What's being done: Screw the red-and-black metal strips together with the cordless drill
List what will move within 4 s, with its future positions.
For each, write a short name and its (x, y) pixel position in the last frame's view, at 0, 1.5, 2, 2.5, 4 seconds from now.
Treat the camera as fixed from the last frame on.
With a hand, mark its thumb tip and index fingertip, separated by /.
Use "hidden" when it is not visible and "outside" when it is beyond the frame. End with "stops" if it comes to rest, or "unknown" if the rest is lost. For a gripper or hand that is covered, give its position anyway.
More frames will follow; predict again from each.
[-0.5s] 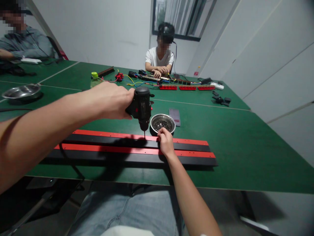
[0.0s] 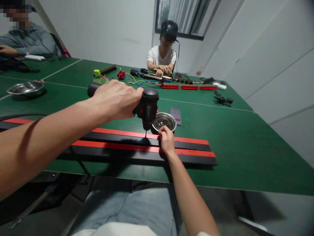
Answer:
black cordless drill: (148, 106) (131, 122) (66, 122) hidden hidden
left hand: (133, 108)/(134, 98) (124, 133)/(118, 125) (66, 140)/(55, 138) unknown
right hand: (162, 132)/(160, 134) (175, 107)/(169, 115) (162, 113)/(158, 117) (120, 157)/(128, 136) (120, 158)/(129, 135)

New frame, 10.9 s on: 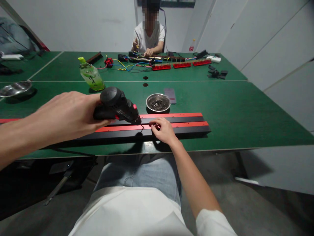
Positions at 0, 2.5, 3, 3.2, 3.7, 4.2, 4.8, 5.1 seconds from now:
black cordless drill: (118, 106) hidden hidden (123, 96) (135, 96) (136, 98) (138, 98) (139, 98)
right hand: (153, 126)/(148, 125) (146, 135)/(142, 130) (147, 134)/(144, 129) stops

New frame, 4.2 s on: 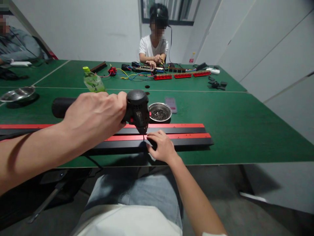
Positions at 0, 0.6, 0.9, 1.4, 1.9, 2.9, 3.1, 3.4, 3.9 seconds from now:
black cordless drill: (137, 110) (140, 110) (141, 110) (140, 108) (136, 109) (129, 113) (128, 114) (127, 115) (132, 107)

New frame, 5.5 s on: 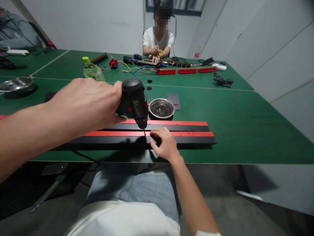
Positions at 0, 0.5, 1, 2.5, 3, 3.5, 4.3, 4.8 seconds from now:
black cordless drill: (133, 100) (132, 105) (131, 110) hidden (133, 122) (135, 123) (137, 124) (138, 122)
right hand: (151, 139)/(149, 135) (151, 140)/(149, 136) (152, 140)/(150, 136) (190, 125)/(190, 135) (161, 115)/(161, 114) (161, 112)/(161, 114) (182, 116)/(183, 126) (183, 117)/(180, 124)

